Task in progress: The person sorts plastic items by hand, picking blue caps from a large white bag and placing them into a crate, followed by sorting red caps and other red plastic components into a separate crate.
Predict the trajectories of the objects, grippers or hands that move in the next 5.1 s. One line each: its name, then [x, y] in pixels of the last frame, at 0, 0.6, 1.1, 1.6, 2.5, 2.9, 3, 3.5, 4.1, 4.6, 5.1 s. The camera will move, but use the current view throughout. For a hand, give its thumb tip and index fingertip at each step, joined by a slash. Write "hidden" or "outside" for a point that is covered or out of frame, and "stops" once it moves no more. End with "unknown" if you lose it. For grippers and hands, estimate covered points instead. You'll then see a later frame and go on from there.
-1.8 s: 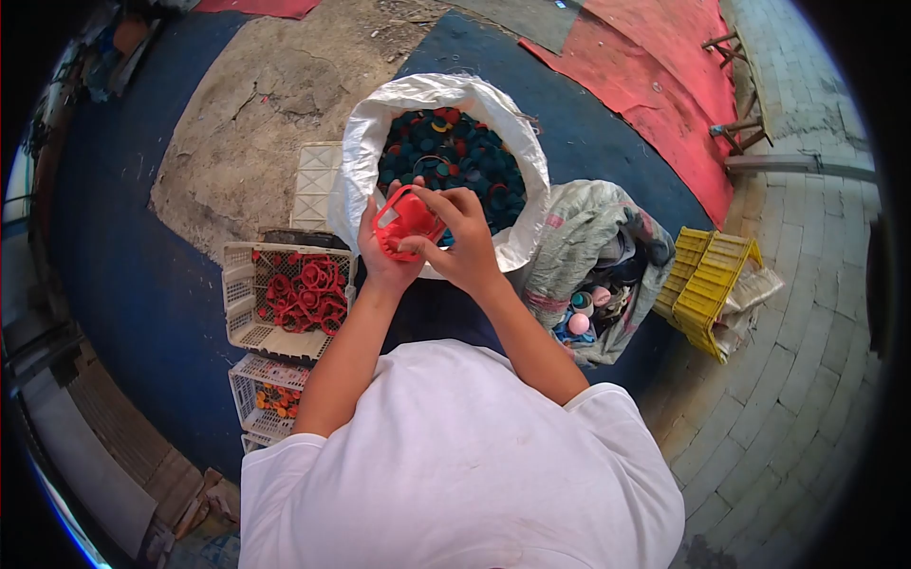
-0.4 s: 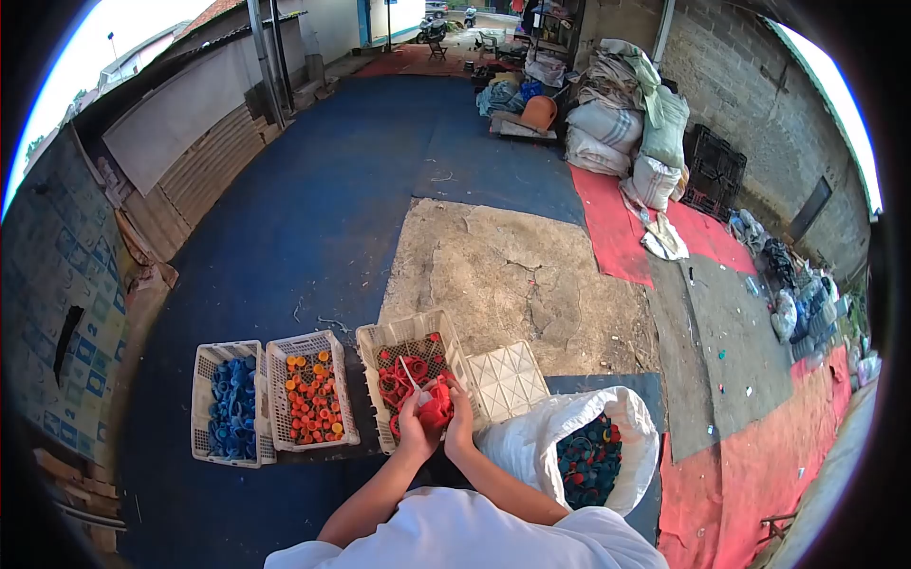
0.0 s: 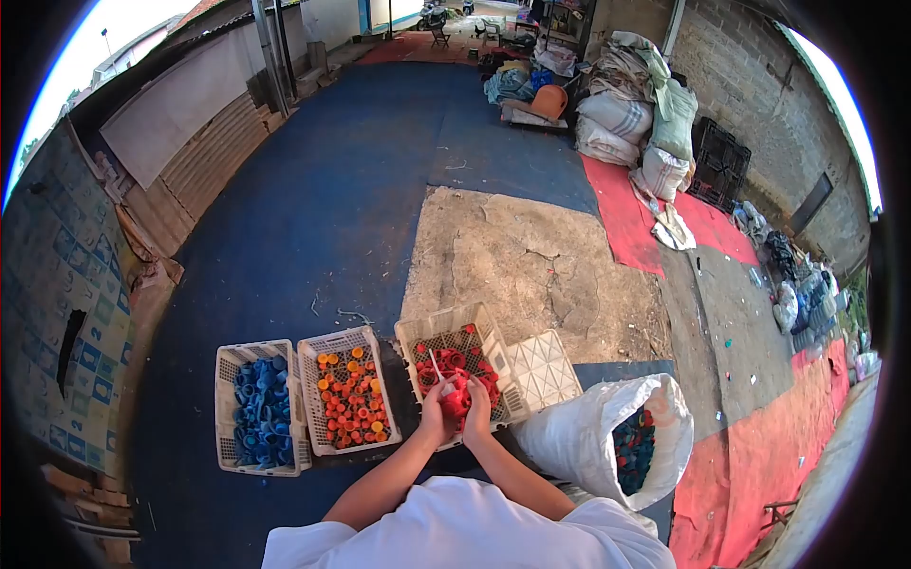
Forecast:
bunch of red plastic rings and caps: [455, 400] [448, 398] [453, 387] [449, 373] [459, 379] stops
left hand: [443, 382]/[458, 376] [436, 375]/[447, 374] [441, 356]/[451, 357] [436, 352]/[444, 355] [461, 398]/[466, 390] [514, 426]/[525, 414] [525, 429]/[535, 419] [581, 435]/[594, 433] [618, 420]/[633, 425] [628, 411]/[641, 420] [631, 405]/[642, 416]
right hand: [471, 383]/[469, 375] [463, 371]/[451, 372] [471, 353]/[458, 354] [471, 351]/[465, 356] [505, 425]/[502, 423] [557, 477]/[557, 473] [575, 483]/[575, 478] [634, 458]/[640, 453] [638, 448]/[637, 441] [629, 437]/[631, 437] [638, 442]/[639, 440]

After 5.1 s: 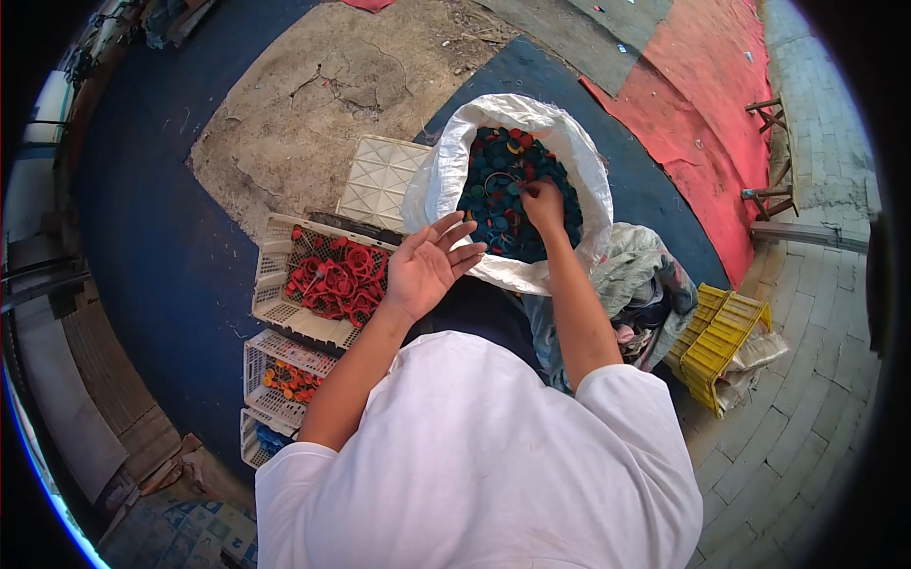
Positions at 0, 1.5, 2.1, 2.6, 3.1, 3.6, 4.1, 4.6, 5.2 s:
red bottle cap: [531, 189] hidden [500, 218] [498, 230] [489, 218] [483, 222] [477, 226] [468, 230] [468, 224]
red bottle cap: hidden hidden hidden hidden [540, 161] [493, 207] [494, 235] [485, 236] [484, 231]
red bottle cap: hidden hidden hidden hidden [536, 178] [486, 227] [473, 250] [464, 254] [463, 249]
left hand: [423, 226]/[461, 214] [510, 185]/[530, 190] [486, 187]/[511, 180] [483, 202]/[509, 196] [469, 187]/[497, 176] [481, 178]/[518, 172] [476, 197]/[505, 184] [463, 203]/[493, 188] [464, 199]/[493, 183]
right hand: [524, 191]/[525, 186] [518, 231]/[521, 219] [529, 153]/[526, 139] [518, 135]/[519, 122] [539, 171]/[539, 166] [494, 232]/[498, 211] [552, 183]/[550, 177] [529, 165]/[533, 164] [531, 175]/[541, 165]

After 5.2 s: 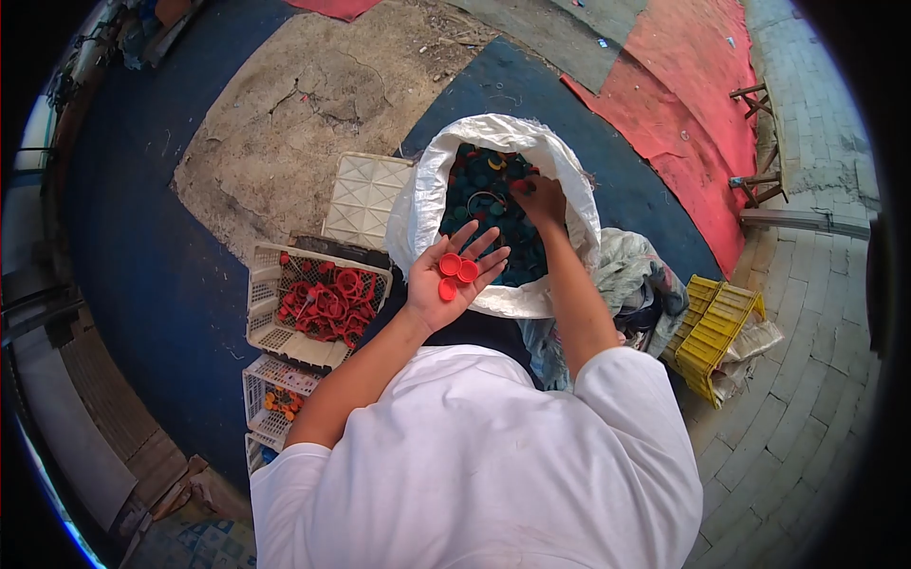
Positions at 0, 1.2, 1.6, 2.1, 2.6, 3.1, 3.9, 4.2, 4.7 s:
red bottle cap: [450, 265] [462, 251] [460, 263] [456, 259] [453, 255] [453, 256] [479, 268] [473, 273] [458, 281]
red bottle cap: [467, 270] [480, 256] [478, 265] [473, 259] [469, 252] [470, 256] [495, 271] [487, 277] [472, 285]
red bottle cap: [447, 290] [462, 273] [461, 285] [459, 280] [456, 276] [457, 276] [477, 290] [470, 294] [458, 303]
red bottle cap: hidden hidden hidden hidden hidden [495, 178] [517, 263] [504, 262] [488, 270]
left hand: [445, 238]/[474, 220] [463, 223]/[489, 211] [460, 235]/[485, 223] unknown
right hand: [514, 194]/[524, 182] [536, 240]/[541, 226] [481, 172]/[483, 163] [454, 148]/[456, 133] [456, 150]/[456, 135] [489, 184]/[499, 174] [518, 280]/[528, 256] [530, 286]/[544, 259] [529, 248]/[533, 238]

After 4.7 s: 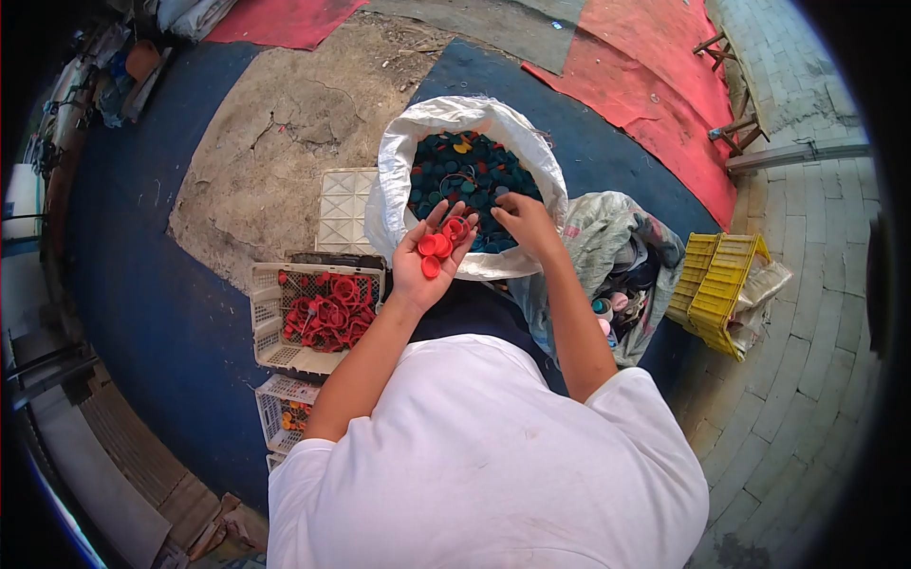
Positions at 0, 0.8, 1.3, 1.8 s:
red bottle cap: hidden hidden [486, 155] [440, 214]
left hand: [424, 222]/[445, 203] [417, 216]/[436, 197] [416, 214]/[438, 193] [417, 203]/[442, 185]
right hand: [496, 209]/[500, 201] [492, 147]/[498, 146] [481, 156]/[492, 145] [451, 223]/[464, 187]

